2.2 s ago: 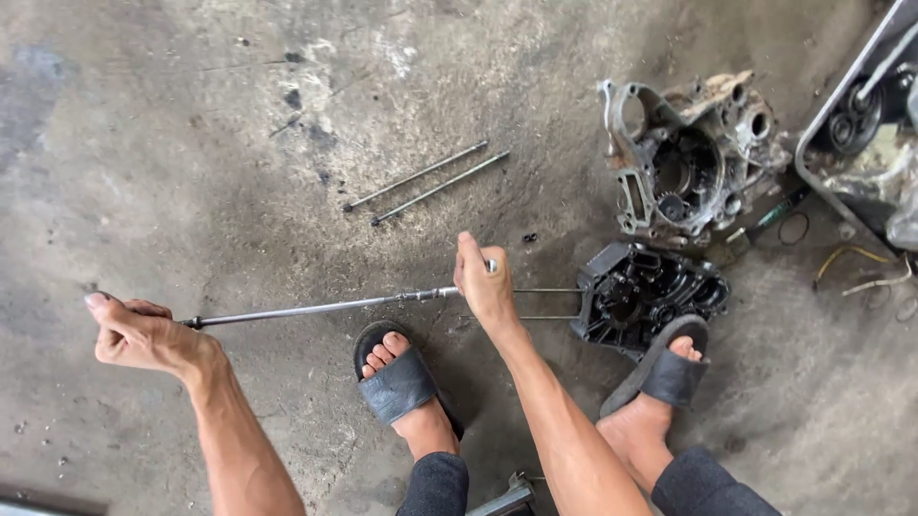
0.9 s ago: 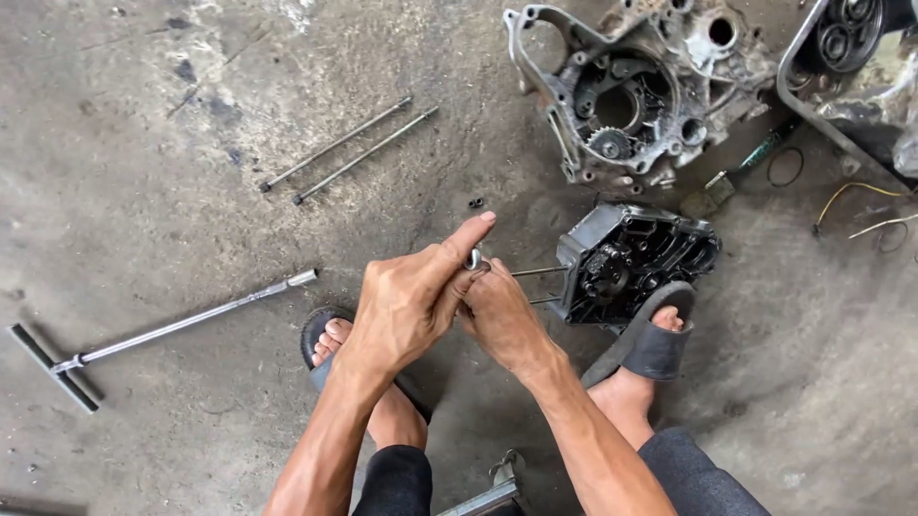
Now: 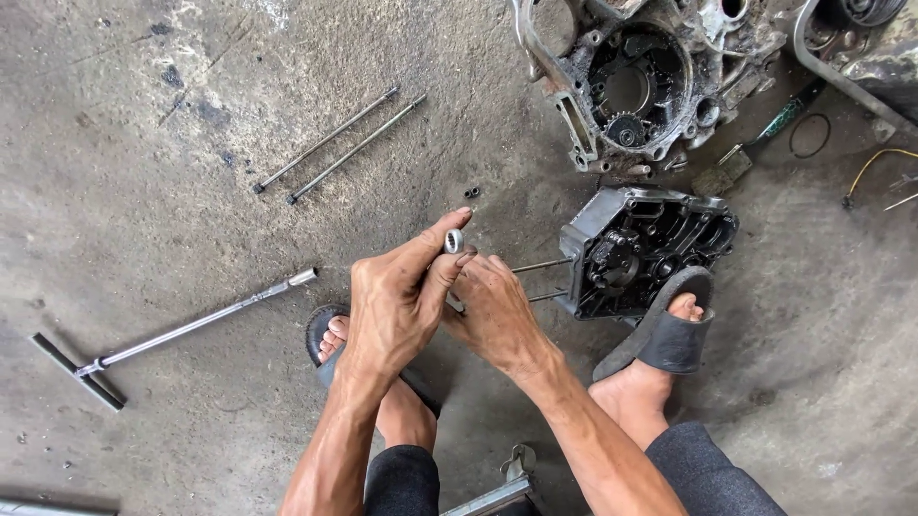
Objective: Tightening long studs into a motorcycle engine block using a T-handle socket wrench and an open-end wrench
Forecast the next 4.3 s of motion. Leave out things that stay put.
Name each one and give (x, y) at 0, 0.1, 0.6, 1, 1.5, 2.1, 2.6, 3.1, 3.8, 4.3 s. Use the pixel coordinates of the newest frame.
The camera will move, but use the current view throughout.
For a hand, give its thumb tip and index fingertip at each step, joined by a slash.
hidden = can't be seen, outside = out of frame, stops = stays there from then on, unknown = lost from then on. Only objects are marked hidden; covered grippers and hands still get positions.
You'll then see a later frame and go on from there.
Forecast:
small open-end combination wrench: (455, 259) (455, 260) (456, 265) hidden hidden hidden hidden hidden (424, 311) (403, 313)
left hand: (465, 256)/(467, 214) (466, 258)/(467, 216) (466, 262)/(455, 205) (460, 196)/(457, 155) (459, 156)/(457, 157) (459, 140)/(457, 154) (479, 158)/(470, 166) (458, 278)/(459, 259) (428, 346)/(428, 330) (415, 344)/(417, 331)
right hand: (437, 300)/(450, 302) (439, 299)/(452, 301) (445, 297)/(445, 295) (442, 302)/(440, 294) (439, 293)/(446, 293) (434, 292)/(443, 294) (436, 291)/(435, 293) (449, 282)/(444, 298) (422, 305)/(413, 295) (420, 296)/(409, 287)

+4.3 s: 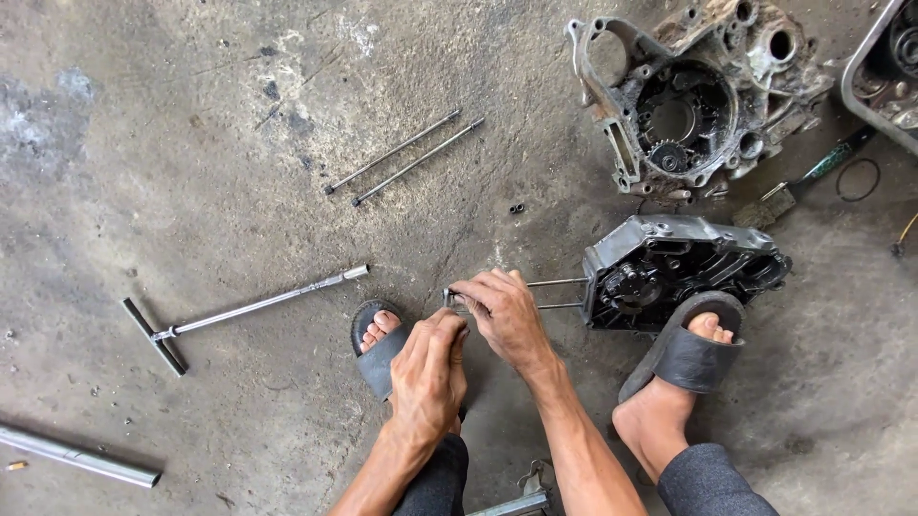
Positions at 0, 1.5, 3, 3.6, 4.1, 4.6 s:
T-handle socket wrench: (260, 304) (202, 363) (307, 331) (319, 331) (322, 323) (237, 312)
small open-end combination wrench: (450, 304) (431, 272) (441, 283) (445, 299) (464, 311) (462, 349)
left hand: (458, 332)/(461, 322) outside/(172, 448) (182, 338)/(215, 340) (173, 332)/(198, 340) (187, 317)/(202, 315) (270, 335)/(264, 323)
right hand: (462, 296)/(452, 287) (424, 257)/(430, 275) (434, 286)/(449, 282) (447, 302)/(464, 294) (471, 338)/(485, 326) (445, 310)/(446, 291)

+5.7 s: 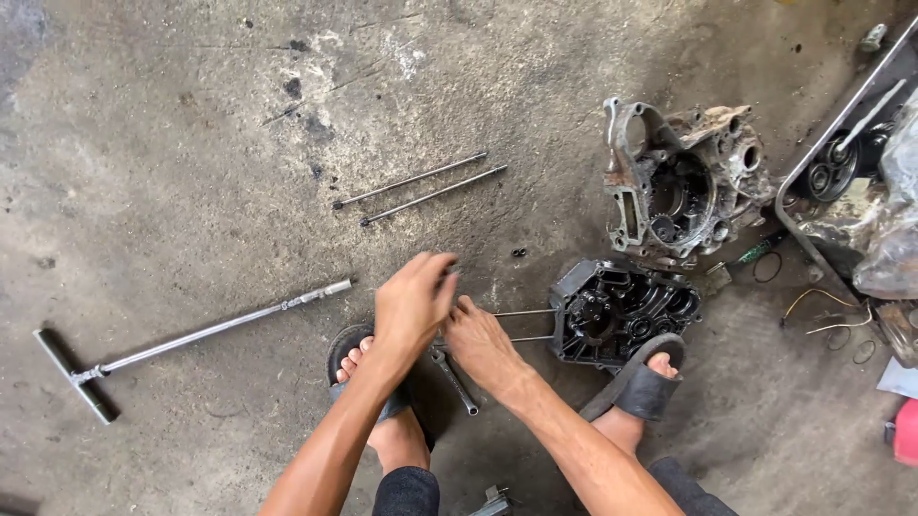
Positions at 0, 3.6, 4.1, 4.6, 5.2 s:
left hand: (452, 277)/(454, 261) (328, 344)/(324, 331) (377, 310)/(375, 298) (383, 305)/(382, 292) (427, 312)/(434, 317)

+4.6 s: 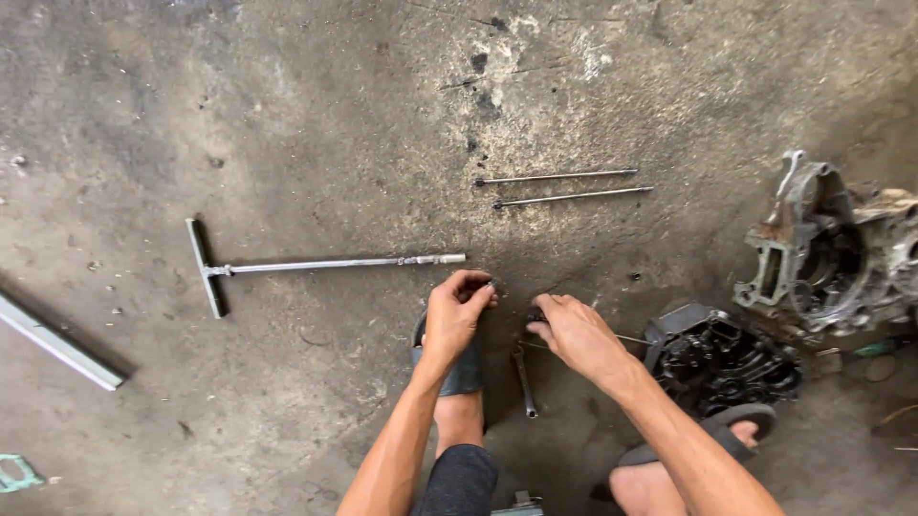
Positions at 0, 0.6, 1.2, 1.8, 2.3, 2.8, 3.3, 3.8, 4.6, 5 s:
left hand: (494, 291)/(494, 278) (536, 311)/(537, 317) (543, 318)/(543, 307) (533, 311)/(533, 308) (535, 310)/(534, 309) (534, 309)/(533, 311) (535, 309)/(534, 313) (539, 310)/(540, 315) (544, 308)/(540, 305) (542, 317)/(545, 306)
right hand: (539, 331)/(545, 323) (548, 330)/(549, 309) (549, 325)/(547, 304) (543, 325)/(543, 312) (544, 330)/(543, 311) (548, 329)/(546, 316) (544, 329)/(544, 318) (546, 328)/(542, 312) (554, 330)/(551, 311) (553, 330)/(552, 312)

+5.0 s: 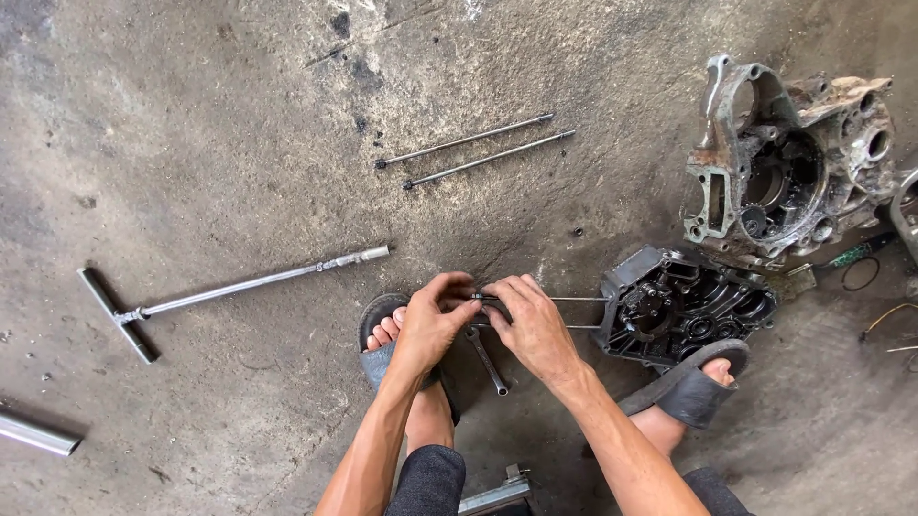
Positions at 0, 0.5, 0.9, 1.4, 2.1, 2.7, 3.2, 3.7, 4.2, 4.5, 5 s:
T-handle socket wrench: (254, 282) (254, 282) (254, 282) (254, 282) (264, 282) (304, 309) (318, 308) (318, 304) (322, 302) (324, 305) (331, 304)
small open-end combination wrench: (488, 361) (488, 361) (488, 361) (480, 363) (488, 378) (489, 334) (474, 331) (474, 329) (473, 332) (475, 337) (488, 341)
left hand: (474, 299)/(478, 286) (477, 292)/(481, 295) (473, 290)/(475, 300) (387, 290)/(378, 269) (113, 314)/(100, 315) (140, 289)/(157, 278) (166, 277)/(183, 270) (185, 274)/(178, 283) (182, 271)/(179, 273) (168, 259)/(176, 295) (150, 266)/(171, 295)
right hand: (487, 310)/(483, 293) (491, 309)/(484, 291) (492, 333)/(495, 326) (491, 383)/(501, 375) (486, 390)/(498, 411) (488, 363)/(494, 326) (470, 355)/(481, 321) (474, 341)/(476, 323) (470, 340)/(473, 320) (471, 339)/(472, 321) (488, 332)/(486, 381)

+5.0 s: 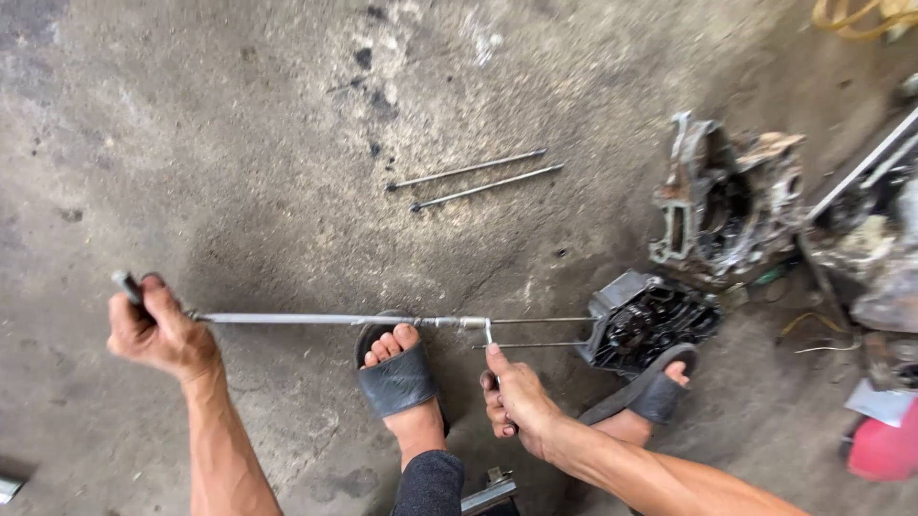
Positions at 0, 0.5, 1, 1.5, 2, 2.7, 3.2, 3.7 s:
T-handle socket wrench: (323, 320) (322, 339) (322, 315) (323, 287) stops
small open-end combination wrench: (491, 350) (531, 371) (526, 369) (493, 345) (480, 329) (479, 328) (494, 341) (490, 314)
left hand: (146, 281)/(164, 312) (113, 319)/(138, 334) (117, 300)/(147, 298) (153, 240)/(175, 267) (157, 236)/(176, 261) (157, 237)/(175, 261) (153, 238)/(167, 266) (158, 233)/(166, 268)
right hand: (491, 341)/(492, 386) (528, 353)/(544, 412) (525, 349)/(531, 400) (495, 349)/(476, 376) (479, 337)/(458, 354) (478, 333)/(459, 356) (476, 381)/(490, 343) (524, 347)/(491, 363)

